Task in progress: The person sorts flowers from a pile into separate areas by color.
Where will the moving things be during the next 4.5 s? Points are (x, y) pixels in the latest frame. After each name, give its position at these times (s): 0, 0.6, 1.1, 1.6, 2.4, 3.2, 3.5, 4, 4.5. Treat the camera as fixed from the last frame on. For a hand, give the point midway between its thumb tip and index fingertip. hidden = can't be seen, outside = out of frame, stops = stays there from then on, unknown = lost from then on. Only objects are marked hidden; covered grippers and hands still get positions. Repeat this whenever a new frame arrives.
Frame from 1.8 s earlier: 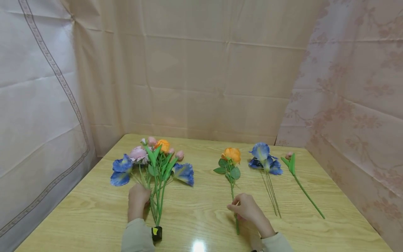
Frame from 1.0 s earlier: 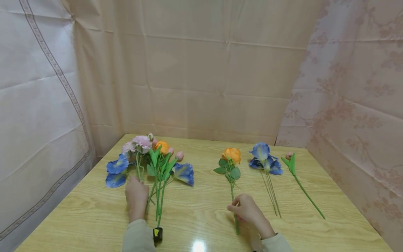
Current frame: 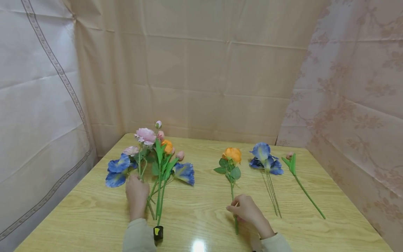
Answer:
pink peony stem: (142, 155) (132, 152) (142, 148) (165, 146) (195, 156) (205, 160) (210, 168) (208, 173) (208, 178)
left hand: (142, 182) (138, 177) (146, 172) (173, 174) (201, 184) (203, 180) (201, 182) (203, 185) (203, 187)
right hand: (229, 208) (228, 208) (228, 206) (222, 198) (204, 205) (209, 202) (212, 204) (213, 207) (212, 209)

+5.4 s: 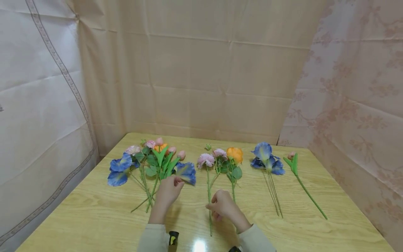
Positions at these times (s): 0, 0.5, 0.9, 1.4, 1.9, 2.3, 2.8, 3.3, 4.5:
pink tulip: (161, 170) (161, 170) (161, 170) (160, 171) (159, 171) (160, 160) (177, 155) (199, 154) (206, 155)
left hand: (183, 182) (161, 193) (164, 196) (163, 198) (161, 196) (163, 190) (186, 189) (204, 194) (213, 197)
right hand: (209, 208) (208, 208) (206, 209) (206, 209) (206, 210) (205, 209) (205, 200) (204, 198) (220, 198)

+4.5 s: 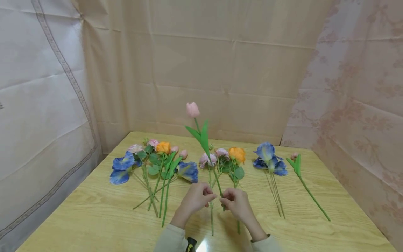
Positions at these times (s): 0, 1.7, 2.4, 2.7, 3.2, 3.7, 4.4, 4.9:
pink tulip: (208, 154) hidden (291, 180) stops
pink and white flower spray with leaves: (144, 165) (144, 165) (144, 165) (144, 165) (144, 165) (144, 165) (143, 165) (137, 151)
left hand: (215, 196) (202, 197) (202, 198) (197, 195) (155, 193) (150, 197) (148, 196) (148, 185)

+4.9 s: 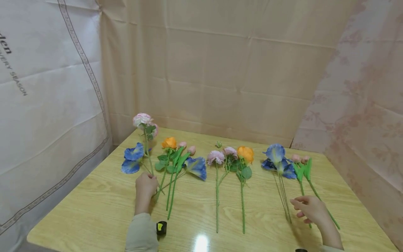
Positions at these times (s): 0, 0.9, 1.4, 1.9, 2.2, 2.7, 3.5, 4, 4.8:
pink and white flower spray with leaves: (147, 145) (191, 135) (209, 138) (216, 141) (217, 146) (216, 161) (210, 167) stops
blue iris: (193, 169) (193, 169) (193, 169) (193, 169) (193, 169) (193, 169) (193, 169) (192, 169) (178, 154)
left hand: (156, 178) (197, 181) (214, 192) (218, 194) (215, 192) (213, 193) (188, 184) (177, 182) (175, 172)
right hand: (292, 199) (246, 197) (215, 203) (217, 207) (216, 208) (217, 211) (212, 211) stops

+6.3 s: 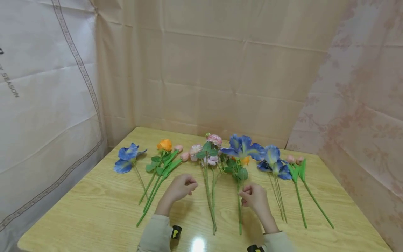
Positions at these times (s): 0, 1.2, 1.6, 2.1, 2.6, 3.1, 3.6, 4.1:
blue iris: (242, 152) (252, 168) stops
pink tulip: (164, 176) (164, 176) (166, 174) (169, 176) (170, 174) (195, 174) (226, 180) (227, 178)
left hand: (198, 185) (197, 192) (162, 188) (161, 191) (161, 187) (193, 186) (220, 198) (222, 197)
right hand: (241, 193) (260, 194) (252, 195) (248, 198) (242, 196) (225, 196) (216, 203) (224, 200)

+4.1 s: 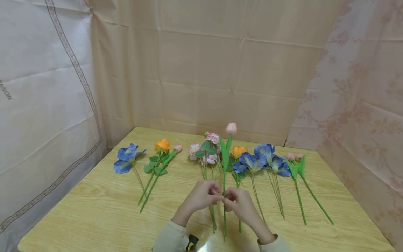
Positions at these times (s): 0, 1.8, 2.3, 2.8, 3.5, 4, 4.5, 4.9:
pink tulip: (224, 178) (293, 180) (290, 183) stops
orange rose with leaves: (156, 165) (156, 165) (156, 165) (156, 165) (156, 164) (144, 156) (138, 139) (161, 141)
left hand: (221, 196) (214, 194) (203, 191) (159, 180) (143, 190) (141, 188) (162, 175) (183, 177)
right hand: (223, 199) (302, 199) (291, 196) (282, 189) (273, 189) (271, 191) (262, 190) (250, 193)

